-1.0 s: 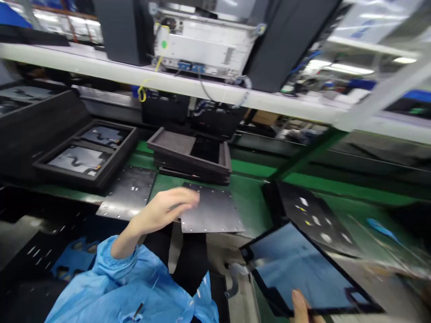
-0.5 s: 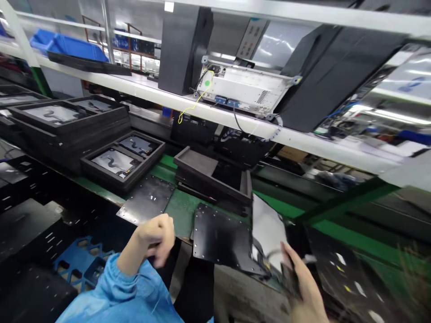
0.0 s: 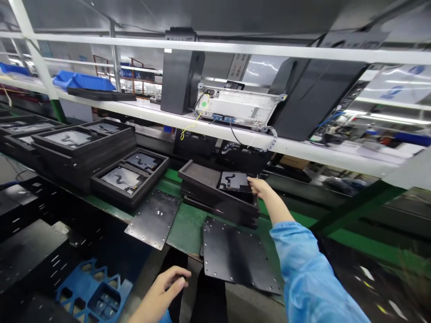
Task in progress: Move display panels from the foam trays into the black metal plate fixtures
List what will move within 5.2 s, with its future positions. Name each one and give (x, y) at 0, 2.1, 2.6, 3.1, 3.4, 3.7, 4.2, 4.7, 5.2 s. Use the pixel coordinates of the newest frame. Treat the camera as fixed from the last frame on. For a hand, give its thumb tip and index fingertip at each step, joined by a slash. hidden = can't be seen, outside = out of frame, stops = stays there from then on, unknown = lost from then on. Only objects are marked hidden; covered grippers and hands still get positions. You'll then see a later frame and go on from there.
black metal plate with white marks: (154, 218) (156, 219) (177, 237) (205, 261) (240, 251) (238, 238) (229, 238) stops
left hand: (185, 280)/(190, 277) (149, 250)/(158, 230) unknown

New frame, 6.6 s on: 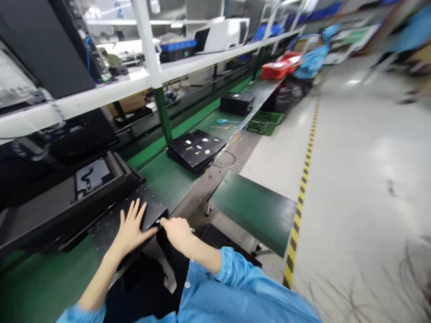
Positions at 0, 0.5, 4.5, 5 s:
black metal plate with white marks: (128, 224) (126, 224) (77, 285) (77, 285)
display panel with flex cable: hidden hidden (27, 205) (52, 196)
left hand: (152, 224)/(146, 202) (127, 235)/(142, 215) (154, 235)/(137, 217) (155, 234)/(138, 217)
right hand: (168, 224)/(165, 225) (168, 222)/(165, 222) (21, 215)/(31, 192) (43, 174)/(57, 175)

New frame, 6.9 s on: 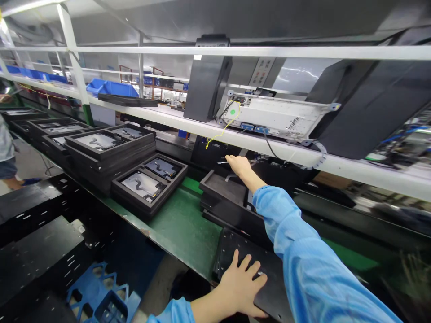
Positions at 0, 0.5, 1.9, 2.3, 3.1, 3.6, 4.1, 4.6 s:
black metal plate with white marks: (255, 274) (255, 274) (255, 274) (273, 277) (282, 290) (281, 293) (288, 322) outside
display panel with flex cable: (227, 169) (227, 177) (227, 187) stops
left hand: outside/(267, 277) (272, 322)/(267, 276) (265, 316)/(270, 279) (266, 317)/(268, 283) (221, 251)/(215, 237) (221, 254)/(217, 239) (226, 263)/(223, 248) (299, 261)/(300, 266)
right hand: (232, 162)/(228, 160) (230, 171)/(227, 167) (211, 180)/(213, 181) (272, 255)/(267, 247) (312, 308)/(291, 304) (301, 297)/(296, 318) outside outside

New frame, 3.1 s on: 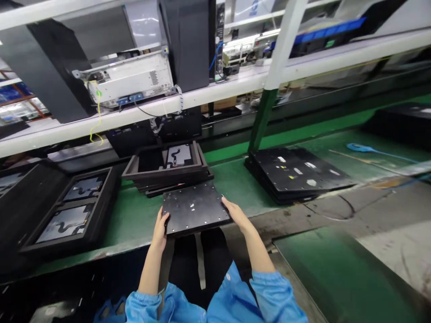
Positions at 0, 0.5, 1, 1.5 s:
black metal plate with white marks: (195, 208) (194, 211) (198, 226) (245, 206)
left hand: (168, 214)/(163, 207) (168, 216)/(164, 208) (172, 219)/(170, 210) (211, 177)/(216, 179)
right hand: (223, 199)/(219, 205) (216, 198)/(220, 211) (230, 225)/(230, 225) (268, 229)/(267, 247)

